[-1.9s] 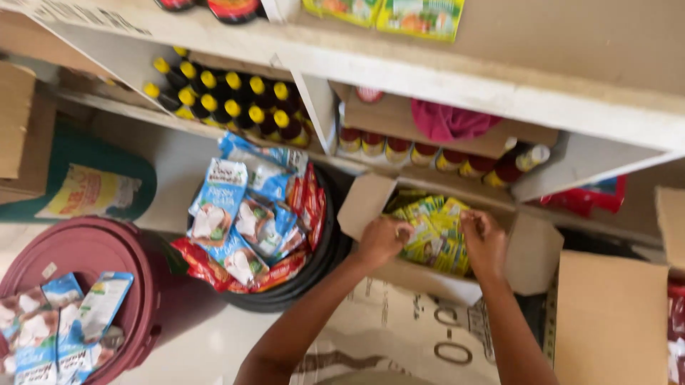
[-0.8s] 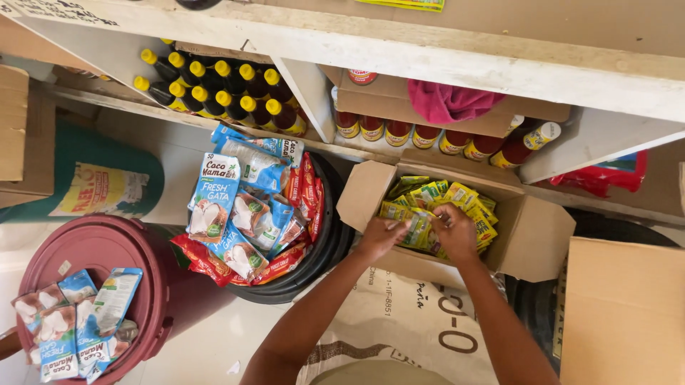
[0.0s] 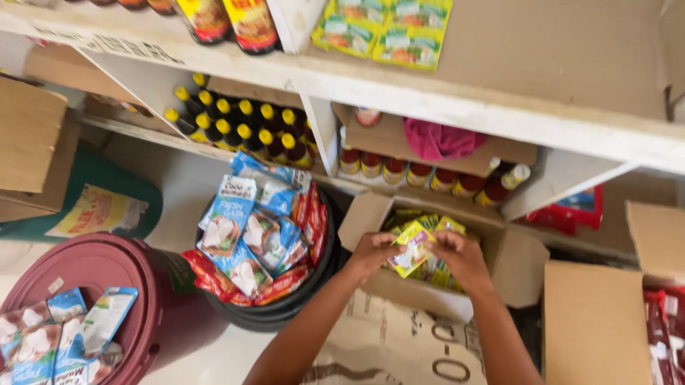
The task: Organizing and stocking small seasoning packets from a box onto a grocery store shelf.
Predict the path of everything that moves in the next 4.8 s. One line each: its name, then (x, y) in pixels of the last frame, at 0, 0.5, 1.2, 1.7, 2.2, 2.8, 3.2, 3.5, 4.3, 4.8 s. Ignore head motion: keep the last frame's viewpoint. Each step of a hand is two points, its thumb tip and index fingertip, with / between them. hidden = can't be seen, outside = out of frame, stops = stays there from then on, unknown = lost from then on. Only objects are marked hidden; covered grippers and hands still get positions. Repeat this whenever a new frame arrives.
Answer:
yellow and purple Knorr seasoning packet: (411, 249) (410, 148) outside outside (416, 5) outside stops
yellow and purple Knorr seasoning packet: hidden hidden hidden hidden hidden hidden hidden (427, 241) (434, 240) (425, 217)
left hand: (408, 248)/(410, 245) (380, 150)/(382, 142) outside outside outside (447, 86)/(448, 74) (428, 224)/(430, 221) (414, 240)/(417, 240) (429, 237)/(423, 214) (413, 213)/(414, 210)
right hand: (429, 243)/(429, 236) (449, 155)/(445, 159) outside/(459, 8) (441, 2)/(454, 19) (438, 8)/(458, 16) (473, 66)/(484, 62) (444, 216)/(446, 212) (439, 244)/(444, 231) (436, 229)/(436, 225) (437, 232)/(435, 234)

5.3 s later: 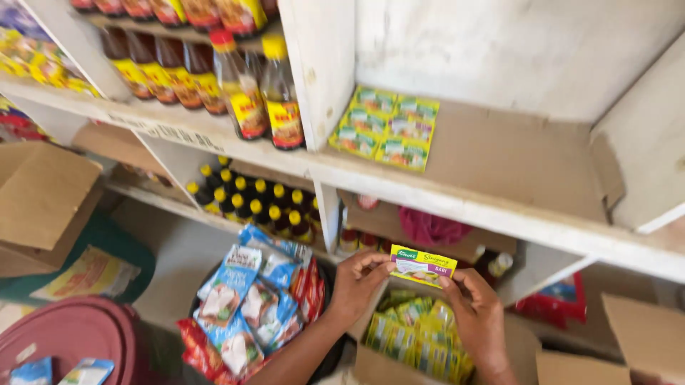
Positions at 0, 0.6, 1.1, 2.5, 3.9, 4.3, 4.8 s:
yellow and purple Knorr seasoning packet: (422, 266) (424, 94) (415, 111) (418, 105) stops
left hand: (392, 267)/(393, 264) (402, 91)/(393, 86) (387, 99)/(379, 103) (423, 123)/(425, 122) (395, 347)/(388, 349) (397, 347)/(391, 348) (407, 327)/(413, 334)
right hand: (444, 279)/(444, 275) (445, 97)/(447, 113) (433, 115)/(443, 119) (464, 139)/(473, 143) (445, 361)/(445, 345) (444, 354)/(449, 345) (452, 329)/(454, 330)

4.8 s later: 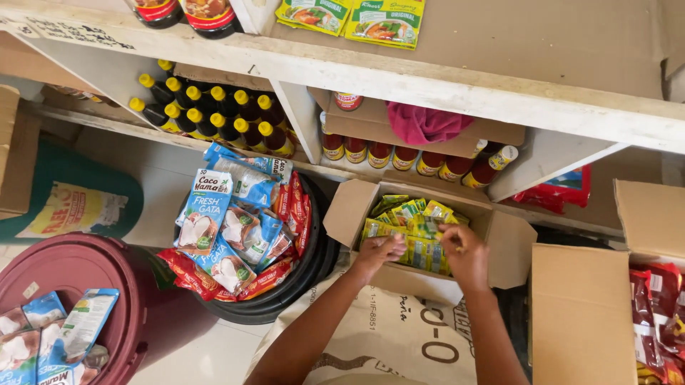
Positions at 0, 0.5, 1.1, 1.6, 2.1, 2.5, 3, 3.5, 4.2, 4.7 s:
yellow and green Knorr seasoning packet: (422, 248) (408, 227) (411, 231) (412, 213) outside outside outside outside outside outside
left hand: (397, 236)/(403, 242) (401, 226)/(402, 226) (397, 241)/(397, 231) (389, 218)/(391, 212) outside outside outside (412, 2)/outside outside outside
right hand: (443, 236)/(444, 237) (445, 249)/(442, 238) (426, 230)/(429, 224) (433, 216)/(434, 214) outside/(527, 14) outside outside outside outside outside

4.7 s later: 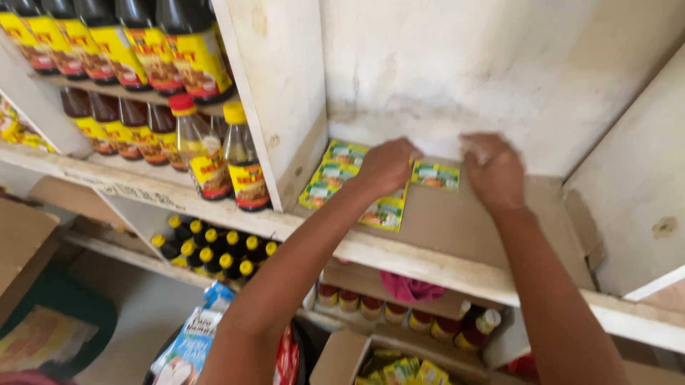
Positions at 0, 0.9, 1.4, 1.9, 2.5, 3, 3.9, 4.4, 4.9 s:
yellow and blue Knorr seasoning packet: hidden outside outside outside outside (418, 381) (452, 173) (448, 188) (447, 189)
left hand: (407, 164)/(420, 159) outside outside (401, 378)/(401, 372) outside/(410, 374) outside/(408, 383) (430, 168)/(420, 155) (422, 171)/(421, 171) (426, 175)/(426, 175)
right hand: (466, 152)/(463, 139) outside outside outside outside outside (479, 176)/(488, 190) (464, 190)/(478, 197) (460, 192)/(472, 195)

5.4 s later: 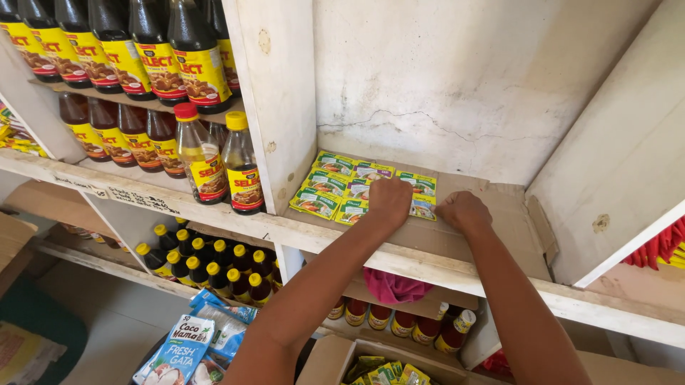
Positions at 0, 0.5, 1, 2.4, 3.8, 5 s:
yellow and blue Knorr seasoning packet: hidden hidden hidden outside (409, 306) (413, 217)
left hand: (401, 197)/(401, 197) (393, 186)/(392, 186) (381, 364)/(387, 359) (370, 374)/outside (380, 296)/(380, 288) (386, 202)/(387, 200)
right hand: (431, 211)/(444, 215) (463, 184)/(470, 188) (439, 351)/(444, 352) outside (440, 313)/(445, 312) (427, 215)/(439, 222)

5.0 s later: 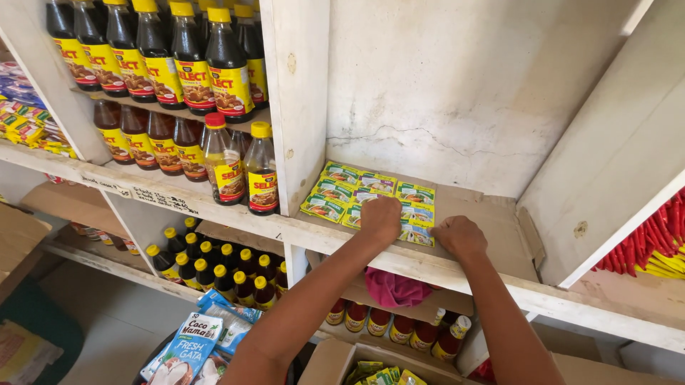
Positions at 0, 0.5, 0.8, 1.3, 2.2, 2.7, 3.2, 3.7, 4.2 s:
yellow and green Knorr seasoning packet: hidden hidden hidden hidden outside outside outside outside (397, 374)
left hand: (392, 218)/(392, 216) (393, 222)/(394, 219) (392, 221)/(391, 219) (411, 261)/(416, 258) outside outside outside outside (382, 364)/(383, 363)
right hand: (429, 232)/(440, 238) (428, 234)/(443, 241) (429, 232)/(443, 238) (475, 261)/(482, 273) outside outside outside outside (409, 382)/outside

